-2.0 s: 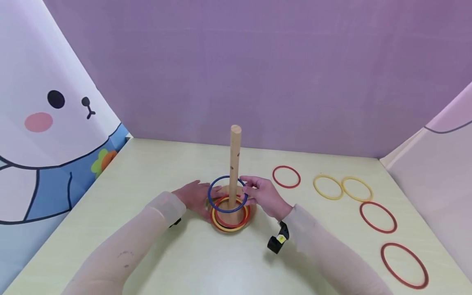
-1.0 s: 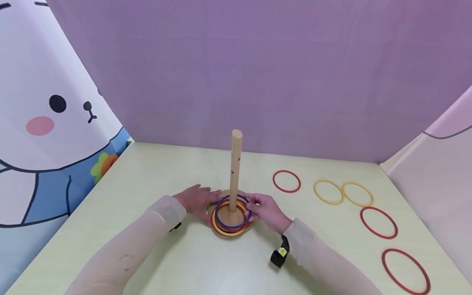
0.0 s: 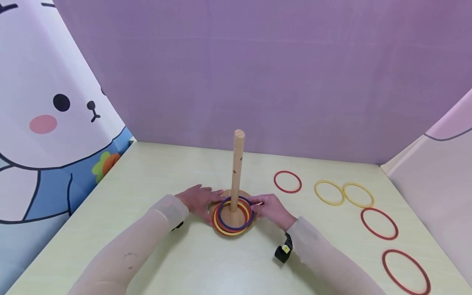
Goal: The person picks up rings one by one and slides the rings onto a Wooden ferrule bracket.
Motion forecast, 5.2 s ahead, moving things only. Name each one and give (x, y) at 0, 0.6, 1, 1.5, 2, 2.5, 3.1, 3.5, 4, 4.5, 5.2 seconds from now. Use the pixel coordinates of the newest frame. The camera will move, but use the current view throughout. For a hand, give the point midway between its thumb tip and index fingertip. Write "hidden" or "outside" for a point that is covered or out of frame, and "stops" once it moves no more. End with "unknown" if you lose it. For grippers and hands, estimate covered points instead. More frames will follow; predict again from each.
red plastic ring: (406, 272) (406, 272) (406, 272) (406, 272) (406, 272) (411, 277) (410, 276) (410, 276) hidden hidden (357, 253)
right hand: (247, 205) (263, 205) (312, 212) (351, 225) (388, 246) (397, 257) stops

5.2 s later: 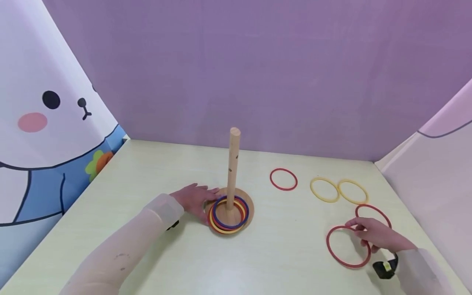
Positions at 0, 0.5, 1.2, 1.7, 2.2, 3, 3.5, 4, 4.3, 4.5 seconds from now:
red plastic ring: (349, 247) (325, 232) (298, 215) (283, 201) (276, 188) (257, 161) (251, 143) (246, 143) (243, 144) (240, 146)
right hand: (349, 231) (326, 219) (302, 203) (289, 189) (282, 172) (265, 141) (261, 124) (257, 124) (254, 126) (250, 129)

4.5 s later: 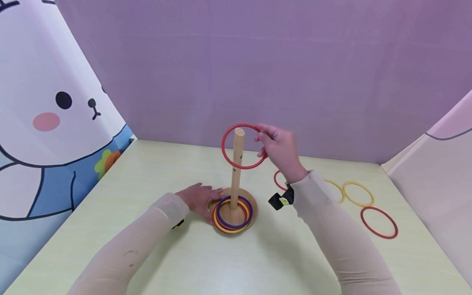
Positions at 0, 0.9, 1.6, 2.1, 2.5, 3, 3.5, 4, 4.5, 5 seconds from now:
red plastic ring: (244, 147) (237, 165) (233, 182) (233, 196) (231, 207) (230, 214) stops
red plastic ring: (379, 223) (379, 223) (379, 223) (379, 223) (379, 223) (379, 223) (379, 223) (379, 223) (377, 229) (362, 222)
right hand: (254, 129) (245, 148) (240, 165) (238, 181) (236, 190) (237, 194) (282, 198) (346, 218) (364, 228) (361, 233)

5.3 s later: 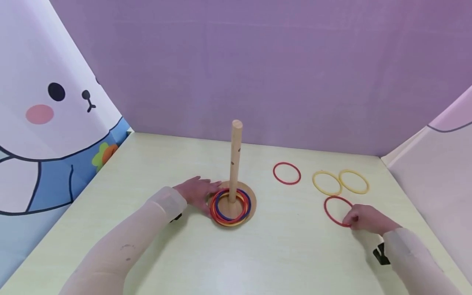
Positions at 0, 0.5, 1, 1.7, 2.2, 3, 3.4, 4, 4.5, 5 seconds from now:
red plastic ring: (340, 211) (335, 213) (335, 212) (334, 212) (330, 212) (310, 207) (303, 201) (291, 179) (284, 154) hidden
right hand: (348, 228) (344, 207) (345, 209) (344, 211) (340, 209) (320, 198) (311, 191) (303, 170) (303, 147) unknown

